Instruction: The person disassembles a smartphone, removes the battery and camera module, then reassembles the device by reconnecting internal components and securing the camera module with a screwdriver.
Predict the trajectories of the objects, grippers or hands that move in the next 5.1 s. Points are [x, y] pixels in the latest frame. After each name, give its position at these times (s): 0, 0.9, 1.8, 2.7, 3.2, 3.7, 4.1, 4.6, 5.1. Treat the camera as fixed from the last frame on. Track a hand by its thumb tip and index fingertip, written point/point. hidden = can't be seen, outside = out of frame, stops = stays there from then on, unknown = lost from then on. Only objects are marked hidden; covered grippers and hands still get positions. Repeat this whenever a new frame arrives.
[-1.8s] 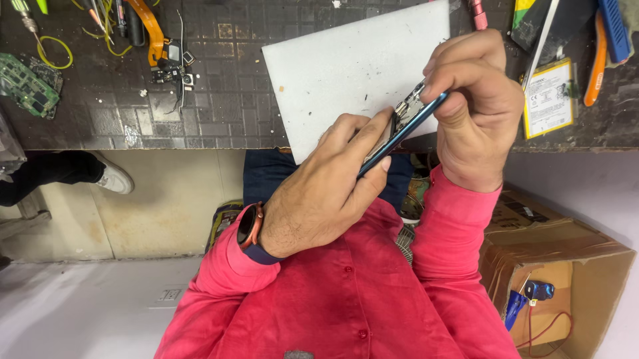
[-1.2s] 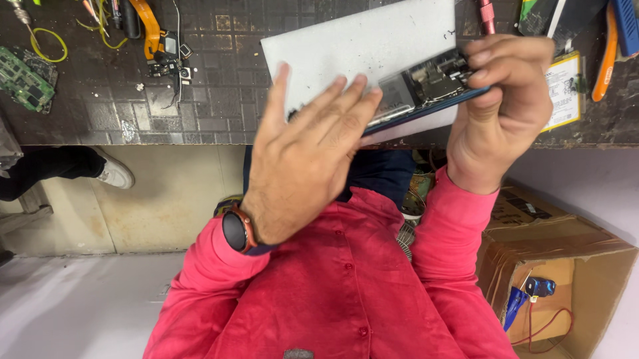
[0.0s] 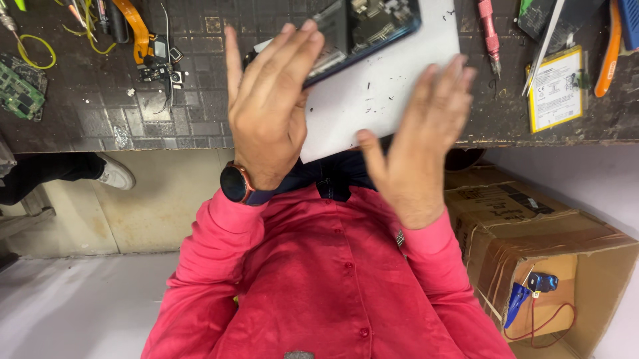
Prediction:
opened blue smartphone: [334, 42] [364, 55] [359, 71] [349, 67] [365, 65] stops
white foam pad: [364, 78] [364, 78] [359, 72] [351, 72] [364, 68] stops
small black camera module: hidden hidden hidden hidden hidden hidden [377, 95] [412, 166] [421, 179]
left hand: [302, 73]/[314, 34] [329, 80]/[361, 53] [348, 155]/[332, 102] [319, 149]/[292, 60] unknown
right hand: [360, 128]/[434, 70] [446, 117]/[434, 114] [411, 102]/[437, 79] [409, 102]/[436, 59] [408, 99]/[438, 62] [408, 100]/[437, 66] [417, 127]/[453, 117] [406, 166]/[434, 162] [414, 177]/[437, 174]

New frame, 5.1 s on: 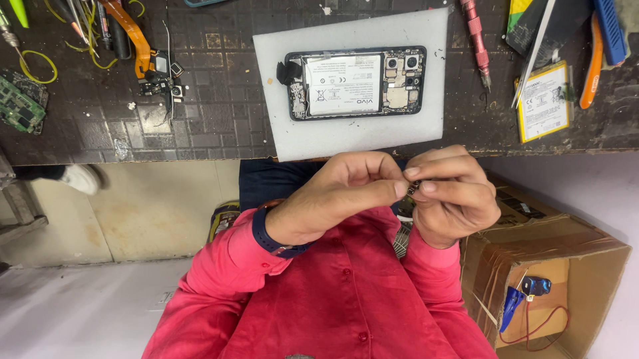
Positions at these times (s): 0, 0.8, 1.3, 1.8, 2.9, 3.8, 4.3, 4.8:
small black camera module: [413, 186] [411, 164] [430, 98] [420, 81] [421, 80] [419, 78] stops
left hand: [397, 189]/[401, 195] [402, 174]/[398, 167] [393, 154]/[383, 143] [387, 134]/[379, 123] [390, 128]/[382, 116] [387, 127]/[379, 115] [389, 126]/[382, 116] [402, 125]/[421, 86]
right hand: [406, 185]/[428, 182] [407, 160]/[427, 155] [432, 104]/[438, 92] [422, 89]/[428, 74] [421, 92]/[435, 86] [432, 79]/[439, 63] [429, 70]/[439, 54] [426, 63]/[432, 58]

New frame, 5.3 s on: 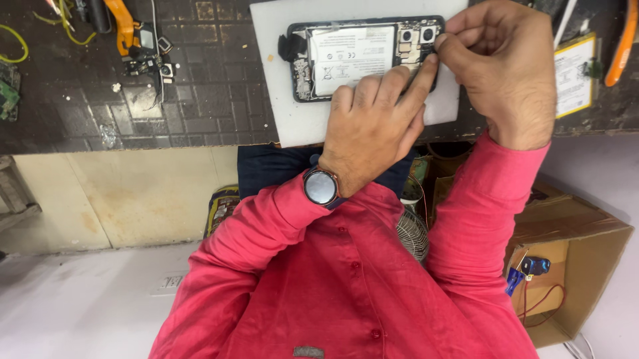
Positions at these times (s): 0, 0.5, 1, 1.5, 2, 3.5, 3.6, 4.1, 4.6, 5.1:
opened blue smartphone: [364, 58] [364, 58] [364, 58] [364, 58] [364, 58] [377, 65] [377, 65] [387, 72] [391, 76] [393, 80]
small black camera module: [430, 51] [430, 53] [431, 55] [432, 57] [433, 59] [437, 62] [437, 64] [450, 64] hidden hidden
left hand: [417, 107]/[430, 59] [419, 106]/[431, 61] [405, 172]/[410, 136] [415, 133]/[421, 97] [410, 117]/[417, 87] [390, 110]/[380, 15] [389, 110]/[381, 19] [397, 105]/[394, 31] [397, 105]/[397, 42] [392, 104]/[391, 56]
right hand: [442, 39]/[450, 33] [441, 41]/[448, 33] [416, 123]/[421, 113] [446, 110]/[448, 90] [442, 95]/[439, 65] [455, 64]/[457, 42] [453, 65]/[453, 47] [458, 65]/[462, 58] [461, 72]/[466, 66] [455, 80]/[464, 74]

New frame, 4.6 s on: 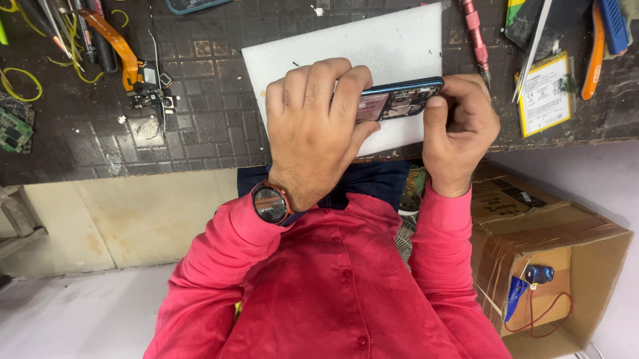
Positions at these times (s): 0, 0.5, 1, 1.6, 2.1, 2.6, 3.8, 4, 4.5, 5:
opened blue smartphone: [364, 104] [366, 108] [367, 112] [364, 111] [397, 220] [402, 252] [398, 242] [399, 251] [401, 246] [406, 259]
left hand: [374, 127]/[365, 76] [370, 127]/[362, 87] [370, 126]/[360, 90] [372, 131]/[363, 94] [390, 255]/[420, 206] [392, 299]/[395, 255] [378, 285]/[402, 246] [373, 293]/[413, 253] [371, 290]/[394, 254] [379, 300]/[393, 256]
right hand: [433, 95]/[436, 89] [428, 102]/[435, 96] [428, 105]/[434, 101] [427, 106]/[451, 83] [462, 184]/[482, 170] [452, 197]/[467, 199] [424, 180]/[444, 202] [430, 190]/[450, 207] [453, 205]/[433, 186] [452, 227]/[424, 217]

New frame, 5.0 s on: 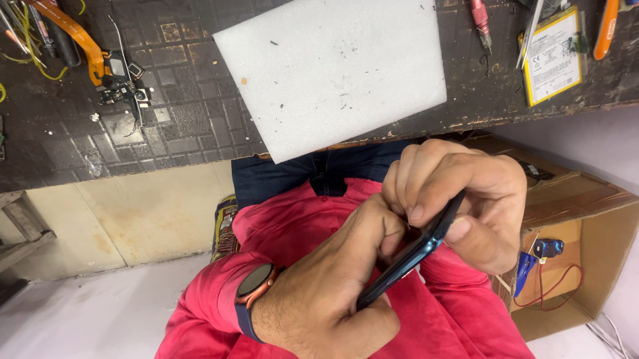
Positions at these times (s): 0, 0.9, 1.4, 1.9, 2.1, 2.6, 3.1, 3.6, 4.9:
opened blue smartphone: [404, 261] [398, 248] [389, 259] [380, 252] [379, 252] [378, 247] [379, 241] [380, 240] [348, 165]
small black camera module: hidden hidden hidden hidden hidden [418, 189] [416, 187] [414, 185] [348, 95]
left hand: [378, 303]/[390, 258] [367, 298]/[390, 261] [360, 293]/[414, 198] [351, 282]/[403, 189] [354, 278]/[404, 190] [358, 271]/[406, 184] [359, 260]/[406, 188] [358, 257]/[417, 198] [306, 155]/[367, 133]
right hand: [453, 225]/[423, 215] [451, 215]/[412, 205] [438, 191]/[409, 167] [402, 178]/[423, 180] [405, 176]/[416, 180] [429, 174]/[449, 167] [401, 174]/[411, 174] [457, 178]/[459, 155] [353, 187]/[363, 130]

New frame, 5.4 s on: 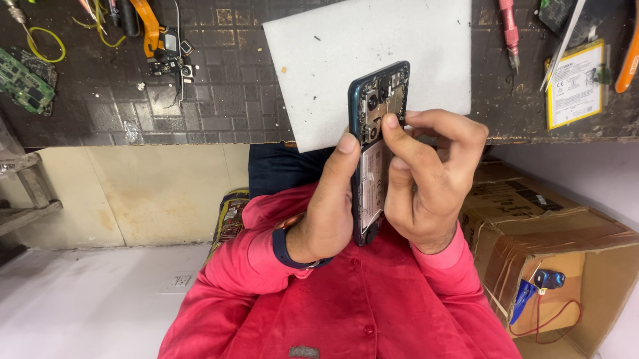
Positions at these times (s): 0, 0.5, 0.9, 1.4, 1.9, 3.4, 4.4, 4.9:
opened blue smartphone: [375, 155] [377, 154] [371, 154] [367, 155] [369, 154] [362, 139] [379, 156] [383, 149]
small black camera module: [384, 89] [388, 89] [377, 92] [371, 100] [373, 99] [365, 77] [385, 96] [388, 89]
left hand: [345, 139]/[400, 118] [344, 143]/[400, 122] [339, 148]/[391, 116] [325, 153]/[387, 121] [324, 153]/[385, 120] [305, 119]/[356, 101] [333, 134]/[385, 120] [333, 127]/[409, 117]
right hand: [396, 147]/[388, 121] [397, 148]/[394, 125] [399, 154]/[386, 127] [404, 159]/[414, 128] [414, 164]/[407, 122] [408, 155]/[402, 110] [427, 166]/[418, 121] [424, 162]/[433, 132]

